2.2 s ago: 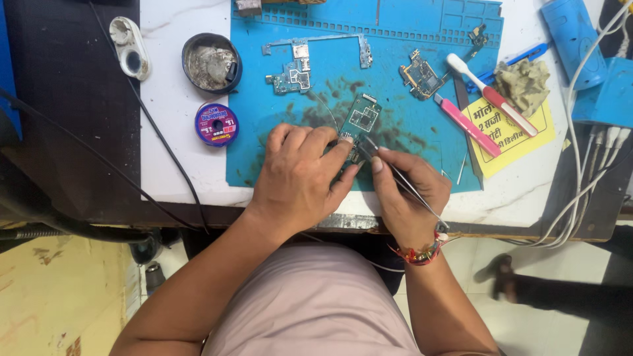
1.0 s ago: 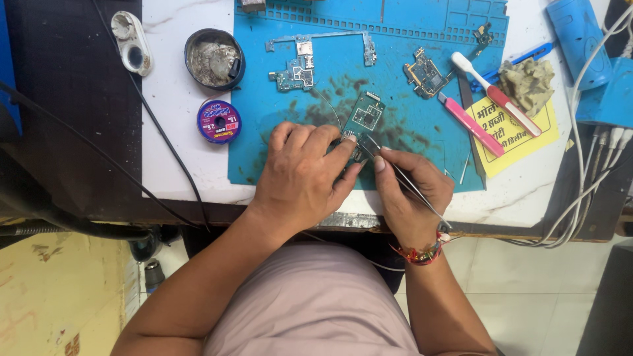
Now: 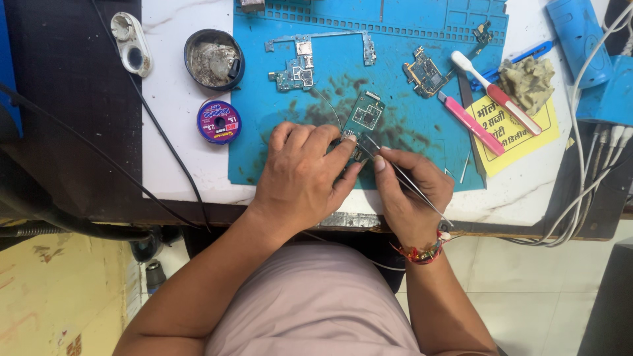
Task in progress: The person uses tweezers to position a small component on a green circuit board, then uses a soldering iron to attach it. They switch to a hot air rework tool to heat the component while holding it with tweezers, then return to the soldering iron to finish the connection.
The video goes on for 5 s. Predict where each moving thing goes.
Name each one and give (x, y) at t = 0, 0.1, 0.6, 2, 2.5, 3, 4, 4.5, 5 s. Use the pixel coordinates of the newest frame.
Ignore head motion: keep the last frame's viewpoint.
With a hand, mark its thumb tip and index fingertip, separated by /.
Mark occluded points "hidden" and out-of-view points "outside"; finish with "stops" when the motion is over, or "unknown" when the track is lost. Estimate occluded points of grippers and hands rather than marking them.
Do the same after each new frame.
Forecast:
green circuit board: (359, 126) (359, 125) (361, 130) (343, 131) (348, 132) (349, 132) (348, 132) (349, 134) (344, 141)
metal tweezers: (407, 180) (407, 177) (414, 174) (391, 183) (405, 173) (394, 172) (392, 172) (405, 146) (430, 122)
left hand: (358, 168)/(351, 140) (358, 168)/(351, 140) (353, 170)/(346, 131) (321, 171)/(326, 152) (322, 181)/(339, 143) (325, 180)/(341, 143) (326, 179)/(340, 143) (324, 180)/(340, 145) (161, 93)/(112, 49)
right hand: (381, 158)/(386, 149) (382, 158)/(387, 148) (390, 160)/(403, 142) (374, 171)/(381, 155) (377, 153)/(384, 141) (365, 149)/(374, 136) (364, 148)/(370, 135) (380, 145)/(409, 116) (392, 164)/(429, 134)

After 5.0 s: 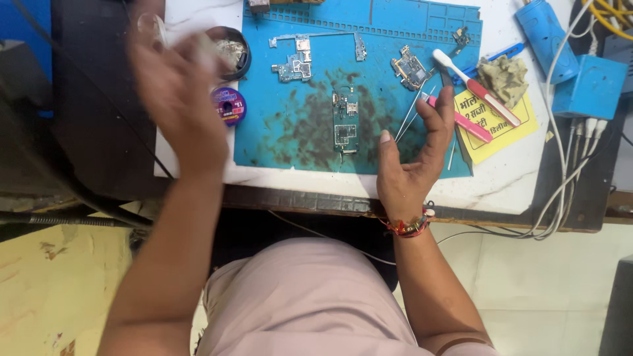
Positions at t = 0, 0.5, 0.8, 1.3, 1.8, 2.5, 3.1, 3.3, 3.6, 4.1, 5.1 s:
green circuit board: (345, 121) (345, 121) (346, 131) (340, 126) (336, 105) stops
corded soldering iron: hidden hidden (271, 161) (460, 141) (381, 154) (381, 162) (378, 159) stops
right hand: (388, 137)/(418, 105) (357, 154)/(379, 135) (340, 166)/(357, 143) (443, 128)/(453, 112) (363, 135)/(371, 126) (358, 143)/(369, 138) (356, 142)/(365, 136) stops

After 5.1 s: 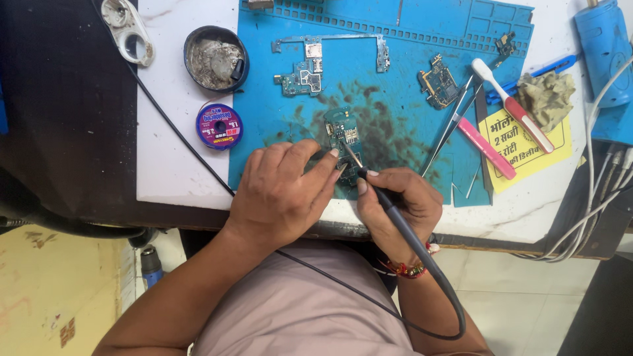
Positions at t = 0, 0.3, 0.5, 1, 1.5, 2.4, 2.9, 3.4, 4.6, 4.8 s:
corded soldering iron: (388, 206) (388, 206) (387, 206) (387, 207) (387, 207) (386, 206) (386, 205) (414, 201) (399, 210) (387, 216)
left hand: (335, 178)/(333, 154) (334, 177)/(334, 154) (334, 177)/(334, 153) (334, 177)/(334, 154) (334, 178)/(334, 155) (334, 177)/(333, 154) (334, 177)/(334, 154) (335, 177)/(333, 155) (327, 182)/(320, 137) (327, 182)/(322, 135)
right hand: (363, 182)/(372, 177) (362, 182)/(371, 176) (362, 183)/(371, 177) (363, 184)/(372, 177) (363, 184)/(372, 179) (362, 182)/(371, 177) (362, 182)/(371, 175) (384, 173)/(394, 158) (380, 185)/(390, 170) (364, 187)/(375, 182)

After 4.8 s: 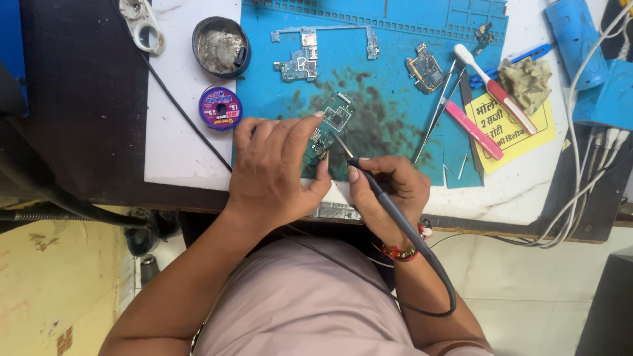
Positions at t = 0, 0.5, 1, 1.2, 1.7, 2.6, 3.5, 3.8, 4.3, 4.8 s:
left hand: (323, 162)/(317, 112) (321, 164)/(321, 133) stops

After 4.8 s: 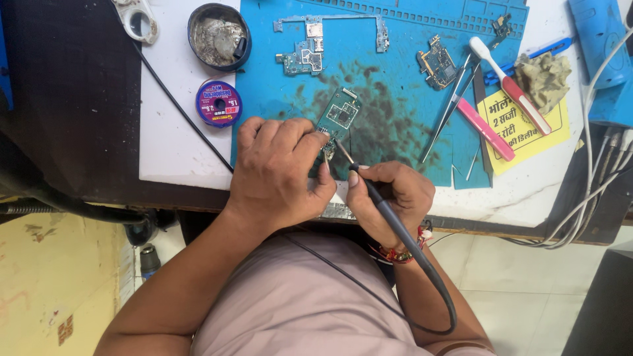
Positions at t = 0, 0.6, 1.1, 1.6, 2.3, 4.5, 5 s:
green circuit board: (335, 124) (335, 122) (335, 122) (335, 122) (334, 131) (324, 146) (324, 146)
corded soldering iron: (380, 202) (378, 201) (378, 202) (378, 202) (418, 205) hidden hidden
left hand: (324, 165)/(323, 137) (324, 165)/(323, 136) (324, 165)/(323, 136) (324, 165)/(323, 136) (327, 169)/(331, 129) (338, 279)/(348, 266) (332, 270)/(340, 257)
right hand: (355, 173)/(367, 173) (354, 174)/(365, 173) (354, 174)/(365, 173) (354, 174)/(365, 173) (392, 168)/(409, 166) outside (248, 354)/(247, 343)

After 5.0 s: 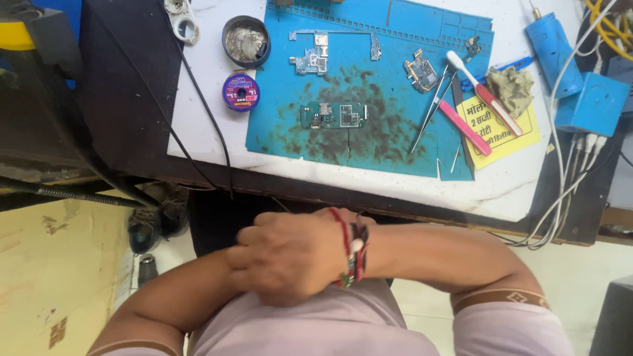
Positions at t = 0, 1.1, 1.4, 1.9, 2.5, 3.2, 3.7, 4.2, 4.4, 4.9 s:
green circuit board: (333, 116) (333, 116) (333, 116) (333, 116) (333, 116) (333, 108) (347, 110) (351, 91) stops
metal tweezers: (432, 109) (432, 109) (432, 109) (432, 109) (432, 109) (432, 109) (432, 109) (432, 109) (443, 93) (506, 117)
black and yellow hot air gun: (25, 54) (36, 186) (236, 120) (341, 150) (240, 126) (199, 126) (225, 54) (301, 32) (304, 30) (312, 23)
left hand: (336, 237)/(343, 227) (41, 161)/(76, 183) (220, 206)/(184, 180) (292, 271)/(286, 261) (210, 182)/(194, 132) (210, 86)/(193, 83) (235, 9)/(231, 20) outside/(316, 6) outside/(318, 7) outside/(329, 9)
right hand: (258, 291)/(258, 281) (322, 263)/(313, 263) (341, 226)/(330, 218) (320, 169)/(314, 145) (287, 168)/(305, 144) (313, 128)/(357, 84) (335, 138)/(366, 72) (409, 120)/(437, 116) (421, 106)/(440, 105) (521, 108)/(521, 112)

